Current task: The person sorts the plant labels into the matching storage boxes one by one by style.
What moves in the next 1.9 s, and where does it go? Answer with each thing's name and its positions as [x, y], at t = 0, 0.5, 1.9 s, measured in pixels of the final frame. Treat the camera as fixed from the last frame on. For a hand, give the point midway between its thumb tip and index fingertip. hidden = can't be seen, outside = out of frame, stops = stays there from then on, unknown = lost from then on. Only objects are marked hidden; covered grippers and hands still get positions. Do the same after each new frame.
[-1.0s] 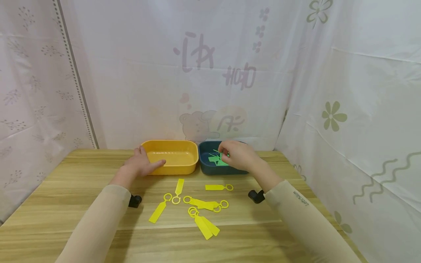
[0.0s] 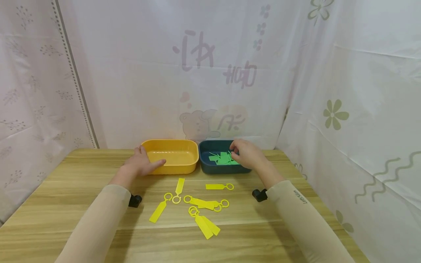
left hand: [160, 153] [160, 153] [179, 151]
right hand: [239, 152] [240, 153] [249, 150]

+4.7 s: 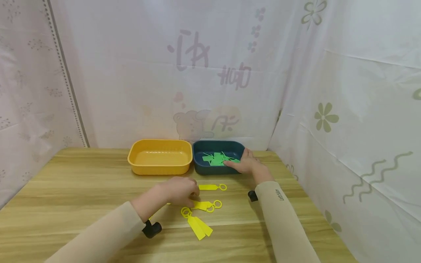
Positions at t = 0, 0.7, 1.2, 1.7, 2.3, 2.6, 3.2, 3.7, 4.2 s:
yellow ring-top plant label: [197, 205] [195, 205] [198, 207] [198, 207] [200, 202] [199, 195] [192, 167] [180, 149] [169, 144]
left hand: [202, 204] [200, 206] [200, 208] [200, 207] [200, 203] [201, 196] [196, 171] [184, 154] [173, 147]

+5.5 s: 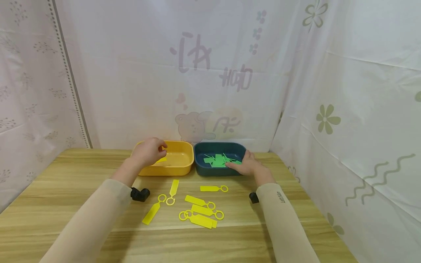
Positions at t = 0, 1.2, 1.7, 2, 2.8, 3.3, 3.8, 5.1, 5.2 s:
yellow ring-top plant label: [197, 221] [197, 221] [197, 221] [197, 221] [204, 221] [207, 212] [205, 214] [202, 187] [201, 181]
left hand: [173, 151] [207, 180] [208, 205] [209, 214] [205, 220] [206, 217] [206, 212] [206, 187] [204, 183]

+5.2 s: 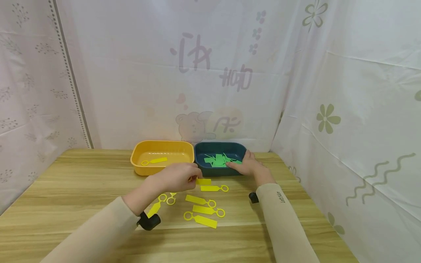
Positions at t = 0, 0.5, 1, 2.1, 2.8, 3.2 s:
yellow ring-top plant label: [201, 181] [188, 157] [173, 147] [172, 165] [172, 165] hidden
left hand: [205, 183] [192, 160] [177, 150] [174, 154] [181, 157] [195, 166]

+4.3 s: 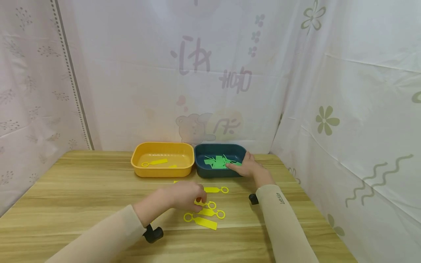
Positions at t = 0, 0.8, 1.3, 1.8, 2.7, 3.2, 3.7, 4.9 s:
yellow ring-top plant label: [202, 222] [206, 223] [206, 225] [205, 224] [205, 211] [196, 183] [185, 150] [160, 164]
left hand: [209, 208] [207, 223] [207, 224] [205, 223] [204, 210] [199, 184] [188, 152] [170, 153]

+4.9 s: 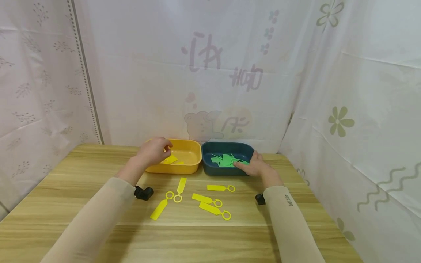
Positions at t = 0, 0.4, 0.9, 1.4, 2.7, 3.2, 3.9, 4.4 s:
yellow ring-top plant label: [214, 210] [214, 210] [214, 210] [214, 210] [216, 211] [216, 206] [214, 186] [207, 160]
left hand: [178, 150] [187, 158] [208, 180] [215, 206] [216, 209] [213, 204] [214, 186] [205, 163]

